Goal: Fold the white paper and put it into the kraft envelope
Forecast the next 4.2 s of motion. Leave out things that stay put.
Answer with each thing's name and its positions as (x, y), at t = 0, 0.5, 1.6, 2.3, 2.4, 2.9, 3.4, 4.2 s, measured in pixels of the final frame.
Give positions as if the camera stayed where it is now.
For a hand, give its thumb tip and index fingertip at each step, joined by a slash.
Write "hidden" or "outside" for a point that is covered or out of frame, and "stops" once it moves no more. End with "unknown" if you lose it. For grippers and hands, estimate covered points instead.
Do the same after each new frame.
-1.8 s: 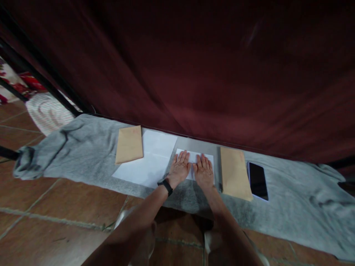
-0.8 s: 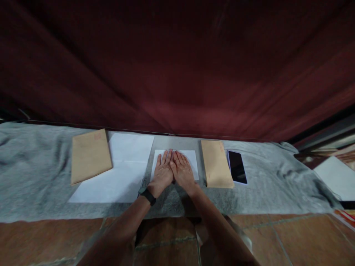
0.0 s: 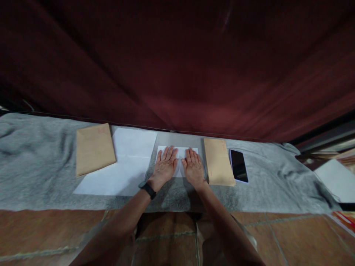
left hand: (175, 160)/(176, 151) (176, 160)/(177, 150) (177, 161)/(176, 151) (176, 163)/(179, 153) (176, 163)/(180, 153) (180, 165)/(183, 157) (178, 163)/(181, 153) (174, 157)/(173, 147)

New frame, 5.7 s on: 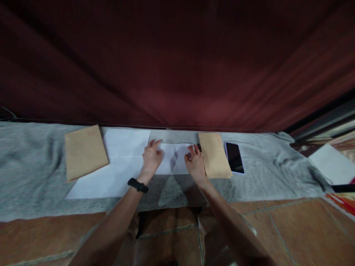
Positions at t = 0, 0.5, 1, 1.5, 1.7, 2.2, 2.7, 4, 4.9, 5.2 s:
left hand: (159, 151)/(160, 141) (167, 150)/(168, 143) (176, 157)/(173, 147) (169, 156)/(163, 146) (166, 157)/(160, 147) (161, 157)/(157, 148) (156, 152)/(150, 140) (157, 157)/(156, 142) (175, 156)/(174, 146) (170, 156)/(166, 146)
right hand: (188, 155)/(188, 148) (180, 156)/(178, 149) (177, 160)/(176, 149) (178, 158)/(184, 148) (179, 159)/(186, 148) (180, 160)/(186, 149) (170, 166)/(172, 151) (180, 158)/(172, 159) (179, 163)/(179, 153) (183, 161)/(188, 151)

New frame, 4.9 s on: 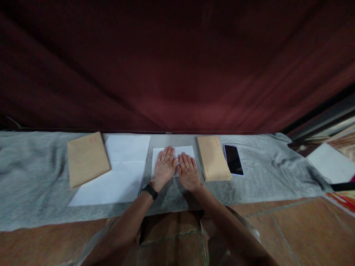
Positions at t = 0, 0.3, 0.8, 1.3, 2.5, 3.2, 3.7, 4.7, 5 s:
left hand: (175, 160)/(174, 150) (170, 160)/(166, 150) (167, 162)/(168, 151) (168, 161)/(167, 152) (170, 161)/(171, 152) (176, 157)/(176, 148) (175, 168)/(178, 158) (162, 162)/(161, 152) (163, 159)/(163, 149)
right hand: (179, 167)/(179, 156) (183, 164)/(188, 155) (169, 160)/(170, 152) (181, 158)/(190, 149) (174, 164)/(173, 155) (177, 178)/(171, 177) (180, 166)/(179, 157) (171, 171)/(171, 159) (176, 167)/(177, 157)

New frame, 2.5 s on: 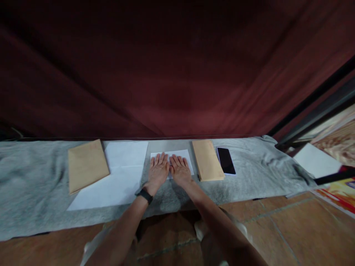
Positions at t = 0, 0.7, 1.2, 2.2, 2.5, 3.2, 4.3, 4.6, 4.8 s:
folded white paper: (171, 164) (171, 164) (170, 165) (170, 164) (170, 165) (169, 165) (171, 156) (172, 162) (171, 162)
left hand: (167, 164)/(167, 156) (172, 161)/(172, 152) (171, 170)/(174, 161) (160, 165)/(159, 157) (160, 162)/(160, 153) unknown
right hand: (170, 167)/(170, 158) (174, 179)/(168, 179) (176, 169)/(175, 160) (168, 174)/(168, 163) (173, 170)/(173, 160) (182, 162)/(183, 153) (187, 151)/(182, 151) (182, 160)/(180, 157) (182, 161)/(179, 158)

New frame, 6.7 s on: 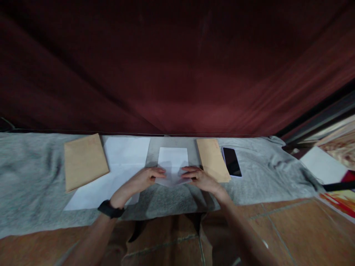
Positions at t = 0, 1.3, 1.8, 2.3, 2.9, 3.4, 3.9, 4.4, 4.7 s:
folded white paper: (173, 166) (172, 158) stops
left hand: (161, 181)/(166, 179) (160, 160)/(159, 165) (160, 157)/(159, 160) (161, 155)/(158, 156) (161, 154)/(158, 155) (161, 154)/(159, 154) (174, 155)/(174, 149) (172, 159)/(169, 150) (168, 159)/(165, 150)
right hand: (186, 182)/(180, 179) (184, 159)/(187, 159) (185, 155)/(188, 156) (187, 155)/(189, 156) (186, 155)/(187, 152) (170, 160)/(172, 152) (173, 163)/(174, 152) (177, 160)/(180, 151) (181, 160)/(185, 151)

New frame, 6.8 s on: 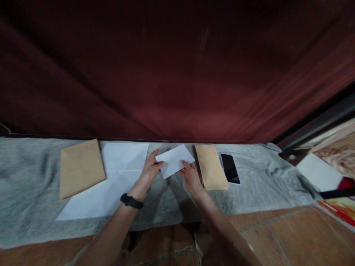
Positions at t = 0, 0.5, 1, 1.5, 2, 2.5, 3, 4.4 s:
folded white paper: (175, 160) (171, 171) stops
left hand: (166, 163)/(159, 151) (160, 169)/(160, 154) (173, 168)/(173, 157) (174, 176)/(174, 165) (167, 183)/(175, 178) (169, 177)/(173, 171) (172, 171)/(175, 159) (172, 172)/(170, 160)
right hand: (183, 161)/(180, 159) (176, 170)/(174, 161) (172, 175)/(174, 163) (180, 172)/(181, 162) (181, 171)/(185, 161) (178, 168)/(181, 159) (172, 166)/(171, 158) (179, 172)/(184, 161)

